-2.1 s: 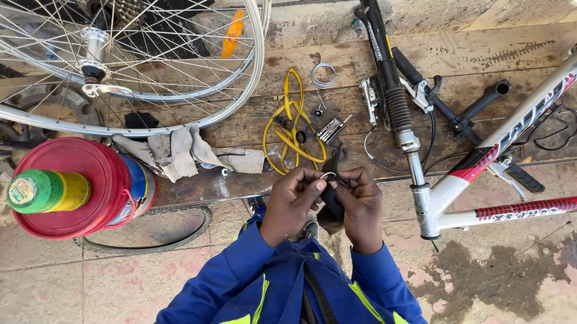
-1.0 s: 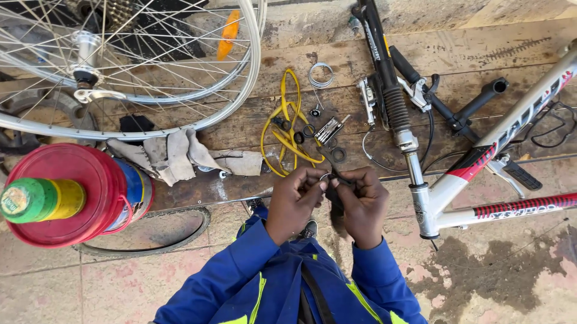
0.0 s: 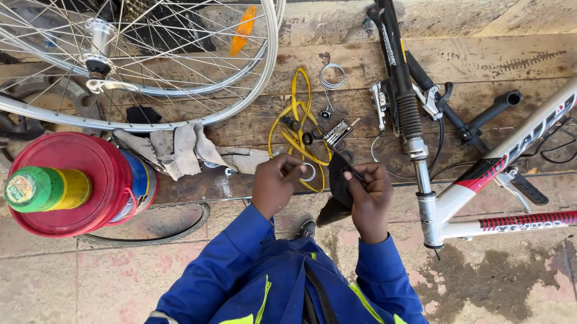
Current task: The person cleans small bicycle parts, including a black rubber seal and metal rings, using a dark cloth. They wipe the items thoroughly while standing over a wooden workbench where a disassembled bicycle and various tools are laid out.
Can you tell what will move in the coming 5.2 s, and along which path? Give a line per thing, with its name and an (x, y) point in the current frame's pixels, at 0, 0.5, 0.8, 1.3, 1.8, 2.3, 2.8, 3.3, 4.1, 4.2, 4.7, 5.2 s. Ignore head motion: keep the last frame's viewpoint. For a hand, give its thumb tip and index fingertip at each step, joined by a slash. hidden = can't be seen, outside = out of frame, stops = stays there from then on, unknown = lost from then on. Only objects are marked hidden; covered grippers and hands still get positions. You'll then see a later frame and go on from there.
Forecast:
dark cloth: (338, 189) (319, 173) (323, 166) (360, 192) (379, 204) (382, 204) (375, 203) (369, 208) (372, 207) (375, 206) (379, 205) (373, 212)
silver bearing ring: (307, 172) (263, 128) (262, 122) stops
black seal ring with metal lining: (346, 157) (346, 157) (346, 157) (346, 157) (349, 158) (347, 167) (347, 167) (347, 167) (347, 168) (346, 167) (373, 180) (369, 183)
left hand: (300, 167)/(302, 165) (256, 125)/(256, 124) (257, 119)/(256, 119) (281, 127)/(277, 116) (343, 168)/(346, 159) (346, 164)/(341, 162) (345, 157)/(344, 156) (349, 150)/(345, 150) (343, 173)/(342, 162) (343, 172)/(343, 166) (375, 187)/(373, 169) (370, 191)/(365, 171)
right hand: (350, 172)/(354, 170) (327, 158)/(329, 156) (333, 151)/(336, 151) (381, 183)/(382, 183) (397, 197)/(395, 196) (397, 195)/(394, 194) (388, 193)/(386, 193) (383, 200)/(381, 200) (384, 207)/(383, 198) (386, 209)/(385, 197) (382, 199)/(394, 186) (405, 184)/(383, 179)

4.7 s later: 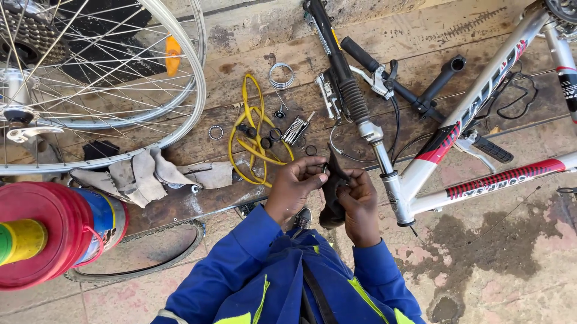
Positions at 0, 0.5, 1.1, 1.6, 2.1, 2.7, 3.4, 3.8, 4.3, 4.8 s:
dark cloth: (333, 193) (331, 201) (328, 172) (330, 179) (328, 193) (324, 192) (329, 188) stops
black seal ring with metal lining: (325, 170) (318, 174) (309, 169) (313, 176) (313, 188) (311, 188) (315, 183) hidden hidden hidden
left hand: (326, 177)/(323, 159) (318, 182)/(313, 163) (310, 177)/(308, 155) (317, 188)/(315, 159) (317, 198)/(322, 171) (313, 198)/(312, 172) (316, 193)/(320, 163) (320, 191)/(330, 168) (320, 193)/(331, 176) (318, 190)/(332, 183)
right hand: (335, 187)/(344, 172) (356, 168)/(336, 167) (320, 186)/(322, 172) (313, 189)/(315, 194) (321, 201)/(321, 190) (321, 199)/(320, 192) (325, 194)/(326, 186) (330, 189)/(330, 181) (329, 190)/(329, 177) (325, 191)/(326, 181)

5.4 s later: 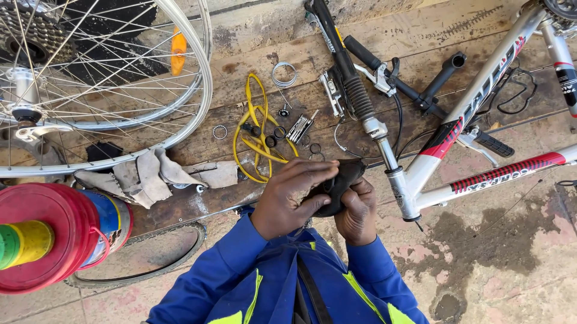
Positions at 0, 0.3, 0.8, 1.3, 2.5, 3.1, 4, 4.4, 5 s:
black seal ring with metal lining: (328, 184) (330, 188) (317, 174) (323, 178) (334, 179) (334, 174) (333, 177) (326, 168) (338, 182)
left hand: (333, 195)/(338, 170) (336, 193)/(342, 170) (319, 186)/(317, 154) (330, 192)/(326, 159) (338, 192)/(340, 162) (337, 181)/(342, 155) (332, 180)/(331, 176) (315, 167)/(317, 164) (334, 179)/(332, 175)
right hand: (336, 192)/(338, 183) (344, 184)/(340, 173) (356, 180)/(350, 166) (334, 192)/(337, 178) (351, 179)/(346, 172) (349, 180)/(338, 174) (354, 169)/(344, 181) (336, 174)/(328, 176) (351, 166)/(347, 182)

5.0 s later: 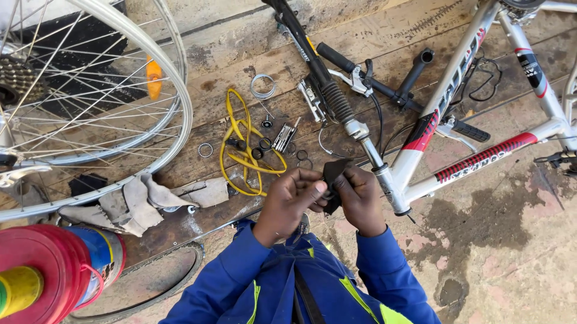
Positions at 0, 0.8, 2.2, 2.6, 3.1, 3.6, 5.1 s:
dark cloth: (334, 180) (336, 171) (346, 170) (338, 177) (287, 158) (270, 161) (287, 148)
black seal ring with metal lining: (325, 186) (320, 180) (333, 178) (323, 187) (268, 166) (261, 142) (273, 159)
left hand: (321, 185)/(319, 181) (317, 181)/(321, 184) (332, 178)/(335, 182) (315, 176)/(323, 187) (260, 158)/(270, 170) (247, 134)/(257, 150) (274, 143)/(275, 166)
right hand: (336, 169)/(334, 185) (337, 171)/(330, 177) (345, 163)/(335, 164) (340, 175)/(335, 180) (283, 157)/(276, 163) (273, 148)/(265, 157) (284, 143)/(280, 152)

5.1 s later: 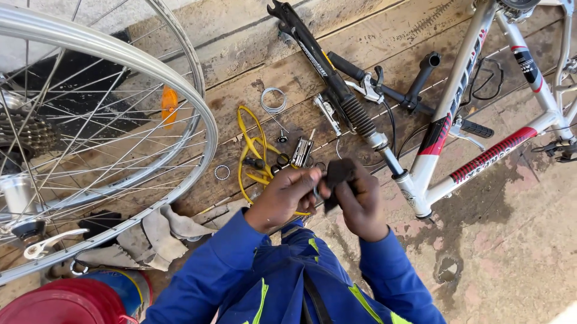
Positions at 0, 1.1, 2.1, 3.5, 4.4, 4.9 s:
dark cloth: (338, 178) (358, 174) (341, 183) (338, 195) (326, 202) (334, 198)
black seal ring with metal lining: (319, 187) (303, 159) (308, 154) (327, 177) (324, 179) (323, 180)
left hand: (319, 171)/(322, 194) (285, 140)/(301, 171) (323, 181)/(316, 168) (321, 179)/(332, 196) (319, 182)/(325, 175) (322, 182)/(330, 175)
right hand: (335, 173)/(330, 182) (371, 171)/(358, 167) (365, 171)/(349, 173) (338, 185)/(333, 183) (331, 192)/(339, 195) (339, 186)/(345, 189)

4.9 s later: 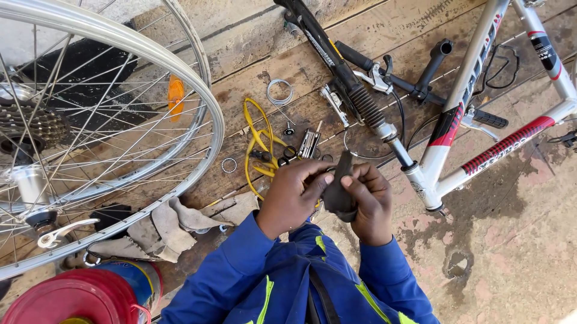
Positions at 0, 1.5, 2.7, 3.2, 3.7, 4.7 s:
dark cloth: (341, 191) (341, 198) (338, 200) (342, 204) (338, 208) (340, 213)
black seal ring with metal lining: (330, 173) (324, 181) (329, 176) (331, 173) (335, 175) (334, 187)
left hand: (329, 174)/(337, 167) (324, 175)/(330, 170) (324, 181)/(323, 156) (323, 174)/(322, 157) (332, 178)/(330, 162) (331, 190)/(338, 181)
right hand: (346, 179)/(352, 182) (357, 177)/(349, 172) (347, 185)/(357, 184) (351, 183)/(354, 188) (345, 185)/(350, 169) (339, 186)/(337, 191)

